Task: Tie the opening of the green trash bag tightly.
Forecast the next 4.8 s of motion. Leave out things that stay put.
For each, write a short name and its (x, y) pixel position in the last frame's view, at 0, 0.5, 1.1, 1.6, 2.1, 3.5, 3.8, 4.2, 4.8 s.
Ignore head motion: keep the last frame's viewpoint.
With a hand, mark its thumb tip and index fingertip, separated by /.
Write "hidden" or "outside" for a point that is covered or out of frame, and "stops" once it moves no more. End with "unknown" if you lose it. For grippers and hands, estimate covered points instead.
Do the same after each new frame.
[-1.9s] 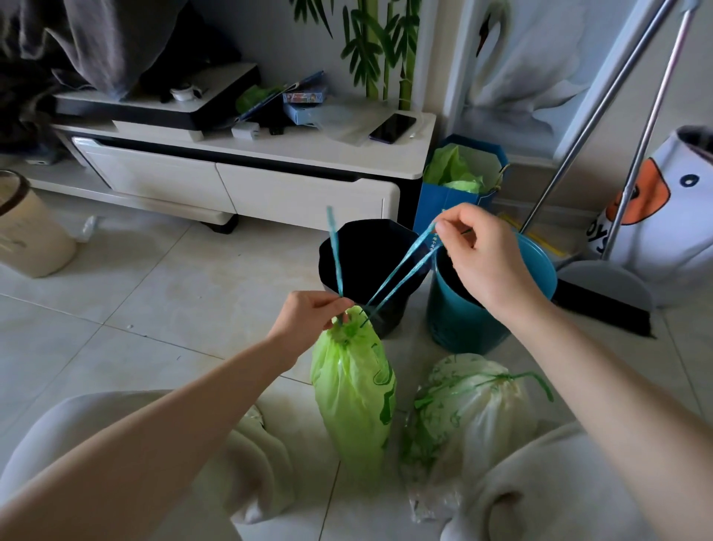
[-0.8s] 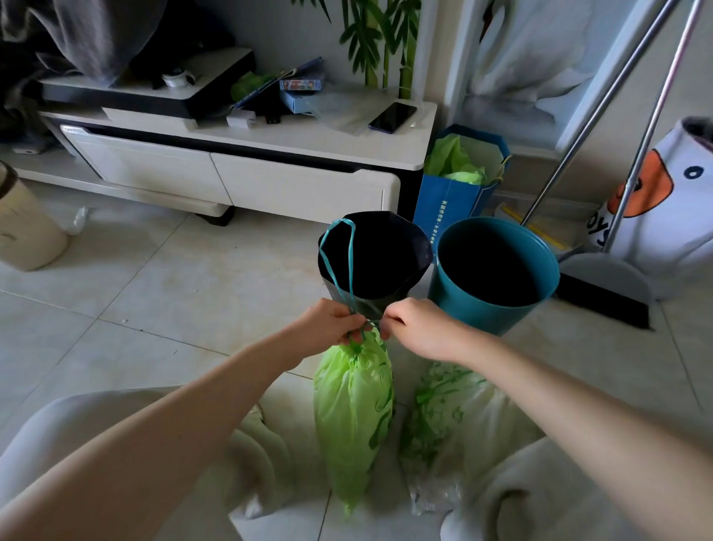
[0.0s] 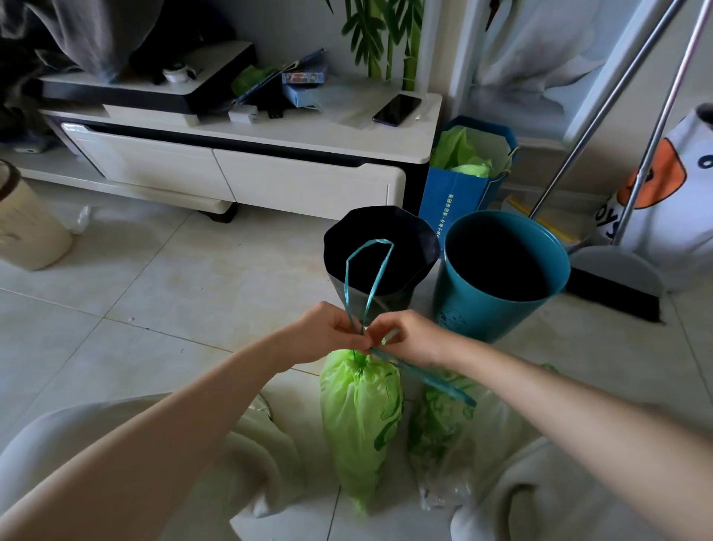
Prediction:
green trash bag: (361, 419) (360, 417) (358, 419) (359, 415) (356, 407) (357, 402) (362, 399) (377, 381) (391, 388)
left hand: (371, 343)/(369, 345) (356, 337)/(358, 325) (356, 334)/(348, 331) (362, 334)/(356, 329) (356, 334)/(347, 332) (284, 302)/(276, 305) (363, 236)/(363, 251) (403, 227)/(414, 245) (453, 242)/(455, 241)
right hand: (366, 352)/(363, 341) (360, 349)/(362, 342) (359, 341)/(352, 337) (356, 326)/(365, 331) (369, 319)/(386, 326) (459, 271)/(453, 270) (427, 246)/(410, 249) (415, 253)/(404, 262) (529, 341)/(512, 338)

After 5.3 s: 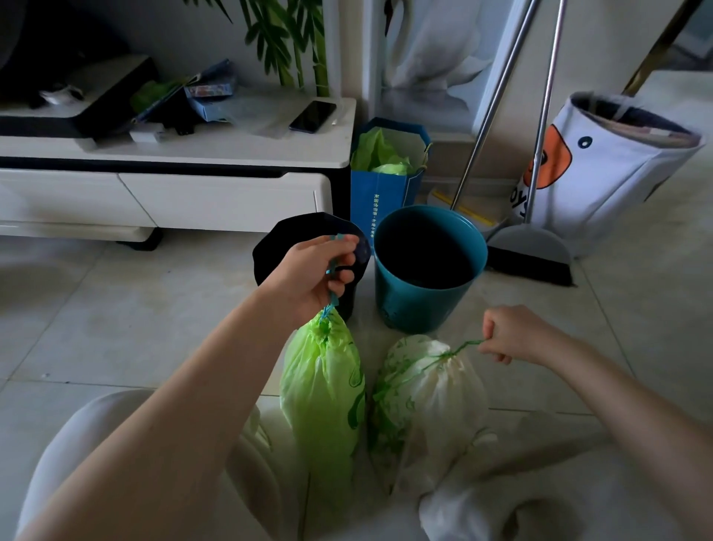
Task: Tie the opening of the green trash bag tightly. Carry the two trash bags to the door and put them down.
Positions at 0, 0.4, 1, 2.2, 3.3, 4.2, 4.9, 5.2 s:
green trash bag: (323, 395) (322, 395) (318, 398) (451, 412) outside hidden hidden hidden
white trash bag with green print: (429, 406) (429, 403) (424, 410) (559, 441) outside hidden hidden hidden
left hand: (355, 245)/(358, 241) (352, 248)/(357, 243) (347, 249)/(352, 245) (550, 239)/(557, 255) outside unknown
right hand: (480, 348)/(487, 345) (459, 318)/(479, 332) (424, 298)/(421, 305) (625, 263)/(626, 274) outside unknown

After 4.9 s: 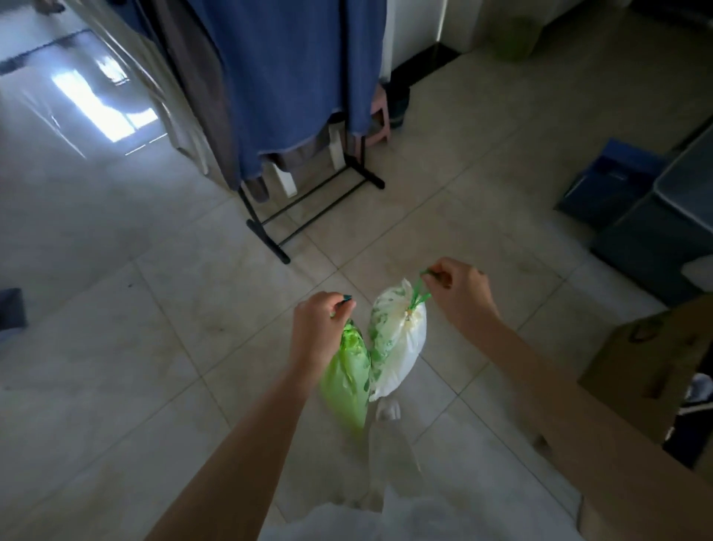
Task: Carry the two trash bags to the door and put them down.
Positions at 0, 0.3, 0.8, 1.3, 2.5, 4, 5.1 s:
green trash bag: (346, 377) (398, 261) (465, 127) (547, 37) outside outside outside
white trash bag with green print: (397, 337) (441, 238) (503, 113) (588, 34) outside outside outside
left hand: (351, 300)/(345, 305) (396, 200)/(391, 208) (474, 88)/(467, 96) outside/(552, 6) outside outside outside
right hand: (430, 274)/(429, 277) (469, 189)/(465, 193) (545, 81)/(539, 86) outside/(624, 3) outside outside outside

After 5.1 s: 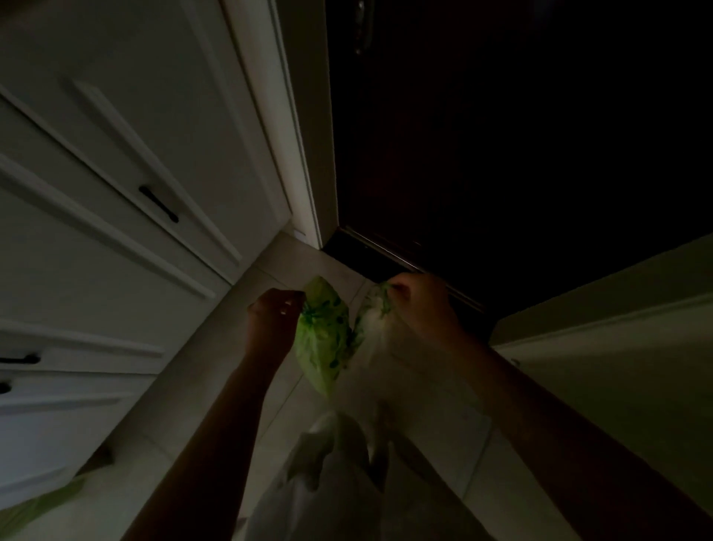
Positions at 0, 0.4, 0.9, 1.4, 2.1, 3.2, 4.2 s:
green trash bag: (323, 335) (318, 256) (299, 232) (300, 239) (308, 244) (301, 229) (306, 219)
white trash bag with green print: (377, 326) (361, 238) (330, 206) (325, 216) (339, 236) (347, 218) (345, 216)
left hand: (296, 300)/(302, 296) (300, 239)/(303, 239) (288, 230)/(287, 231) (294, 239)/(291, 240) (298, 245)/(295, 248) (271, 210)/(276, 213) (292, 197)/(292, 203)
right hand: (392, 287)/(389, 279) (377, 215)/(376, 212) (341, 198)/(339, 199) (344, 202)/(340, 207) (357, 212)/(358, 211) (359, 198)/(362, 201) (346, 178)/(348, 176)

